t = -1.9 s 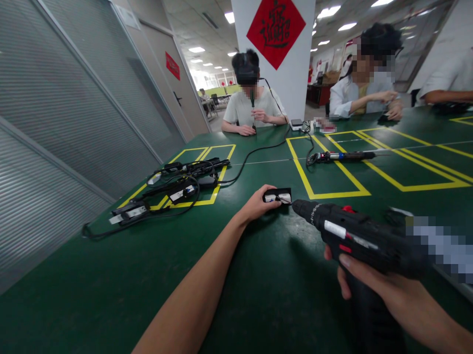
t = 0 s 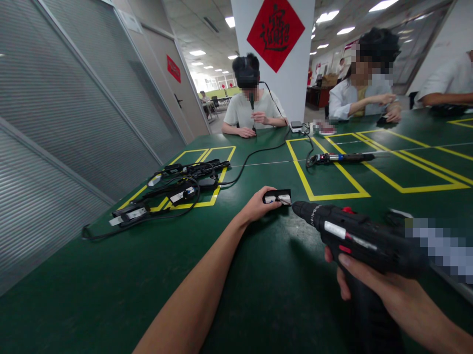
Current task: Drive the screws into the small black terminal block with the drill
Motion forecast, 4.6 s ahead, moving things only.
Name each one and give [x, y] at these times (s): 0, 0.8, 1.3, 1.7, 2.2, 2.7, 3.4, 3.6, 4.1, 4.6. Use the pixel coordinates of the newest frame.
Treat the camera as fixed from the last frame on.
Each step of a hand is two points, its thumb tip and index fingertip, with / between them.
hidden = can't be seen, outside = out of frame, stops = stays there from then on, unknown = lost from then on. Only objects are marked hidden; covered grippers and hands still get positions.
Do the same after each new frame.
black and red cordless drill: [362, 246] [342, 255] [343, 254] [345, 253] [349, 251] [352, 248] stops
right hand: [341, 252]/[333, 260] [321, 274]/[317, 273] [320, 282]/[319, 286] [319, 276]/[319, 279] [327, 266]/[323, 273] [330, 263]/[325, 272] [328, 263]/[329, 277] [329, 262]/[329, 277] [330, 260]/[329, 277] [331, 262]/[327, 271]

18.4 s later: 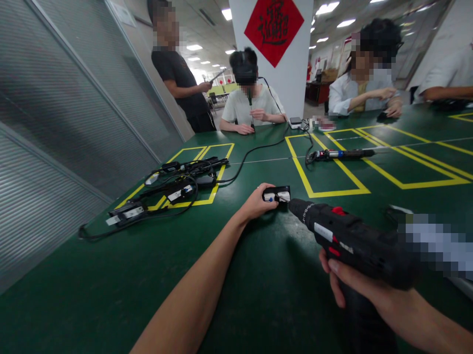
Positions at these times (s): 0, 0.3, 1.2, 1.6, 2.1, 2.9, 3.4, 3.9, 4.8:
right hand: [331, 259]/[326, 273] [329, 258]/[324, 271] [330, 255]/[325, 266] [331, 259]/[326, 277] [330, 257]/[332, 284] [330, 258]/[326, 271] [330, 260]/[334, 287] [328, 257]/[323, 264] [330, 257]/[328, 281]

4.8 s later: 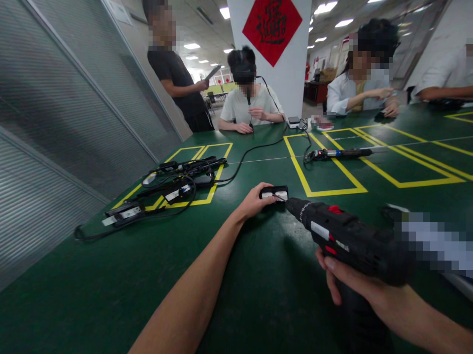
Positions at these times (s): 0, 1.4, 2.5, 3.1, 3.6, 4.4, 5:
right hand: [327, 255]/[325, 279] [326, 256]/[327, 279] [329, 255]/[322, 264] [328, 255]/[323, 266] [327, 255]/[322, 272] [327, 256]/[322, 269] [326, 254]/[321, 265]

